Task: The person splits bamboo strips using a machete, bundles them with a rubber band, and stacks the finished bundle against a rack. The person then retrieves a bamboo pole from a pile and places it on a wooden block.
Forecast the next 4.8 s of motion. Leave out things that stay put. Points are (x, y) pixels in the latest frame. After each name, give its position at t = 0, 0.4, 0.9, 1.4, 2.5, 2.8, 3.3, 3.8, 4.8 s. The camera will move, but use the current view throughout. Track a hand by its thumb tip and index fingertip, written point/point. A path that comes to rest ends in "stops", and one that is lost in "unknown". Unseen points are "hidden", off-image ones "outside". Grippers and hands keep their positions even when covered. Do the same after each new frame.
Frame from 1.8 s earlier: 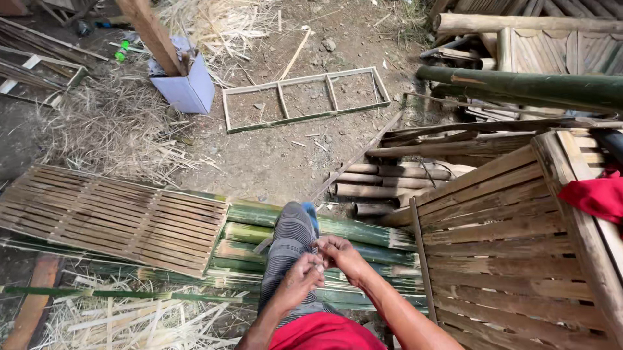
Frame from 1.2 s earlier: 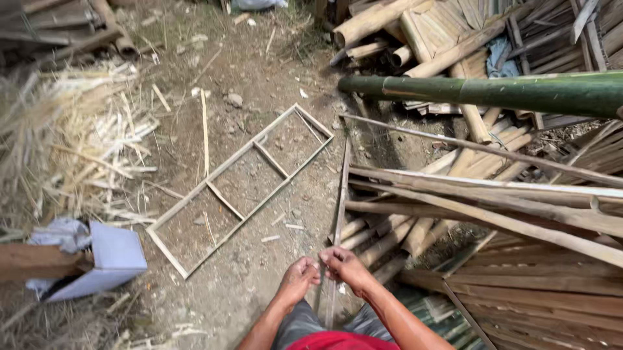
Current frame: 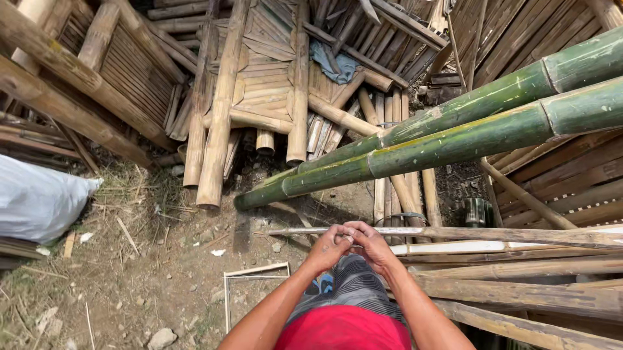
long green bamboo pole: (462, 142) (462, 142) (468, 142) (462, 151) (270, 241) (219, 279) (177, 346) outside outside
left hand: (351, 243)/(349, 237) (368, 197)/(365, 184) (400, 178)/(404, 147) (407, 182)/(407, 143) (196, 268)/(204, 247) (169, 317)/(189, 278) outside/(160, 339) outside outside
right hand: (351, 232)/(346, 228) (379, 182)/(370, 183) (435, 176)/(420, 170) (437, 168)/(420, 163) (263, 303)/(259, 283) (206, 294)/(201, 254) outside/(151, 331) outside outside

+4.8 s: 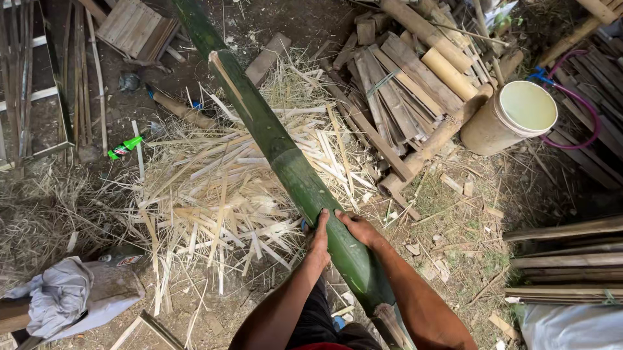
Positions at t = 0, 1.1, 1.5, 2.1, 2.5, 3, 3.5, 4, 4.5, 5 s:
long green bamboo pole: (338, 240) (327, 159) (326, 148) outside stops
left hand: (325, 210)/(318, 215) (324, 151)/(312, 157) (292, 159)/(284, 163) (249, 148)/(251, 153) (225, 84)/(223, 90) (189, 11)/(192, 19) outside outside outside outside
right hand: (338, 212)/(342, 218) (327, 152)/(335, 151) (325, 164)/(322, 153) (258, 115)/(261, 121) (240, 53)/(245, 62) outside outside outside outside outside/(169, 7)

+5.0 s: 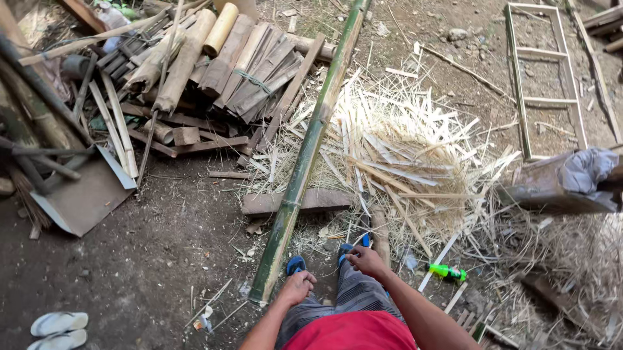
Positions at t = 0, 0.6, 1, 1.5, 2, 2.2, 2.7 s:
left hand: (307, 280)/(313, 278) (293, 315)/(291, 313) (304, 335)/(301, 337) (326, 234)/(325, 232) (320, 233)/(318, 229) (318, 240)/(316, 236) (323, 243)/(322, 238)
right hand: (346, 256)/(349, 256) (357, 315)/(363, 316) (369, 335)/(372, 334) (343, 233)/(346, 234) (363, 237)/(369, 232) (368, 235)/(372, 228) (356, 238)/(364, 234)

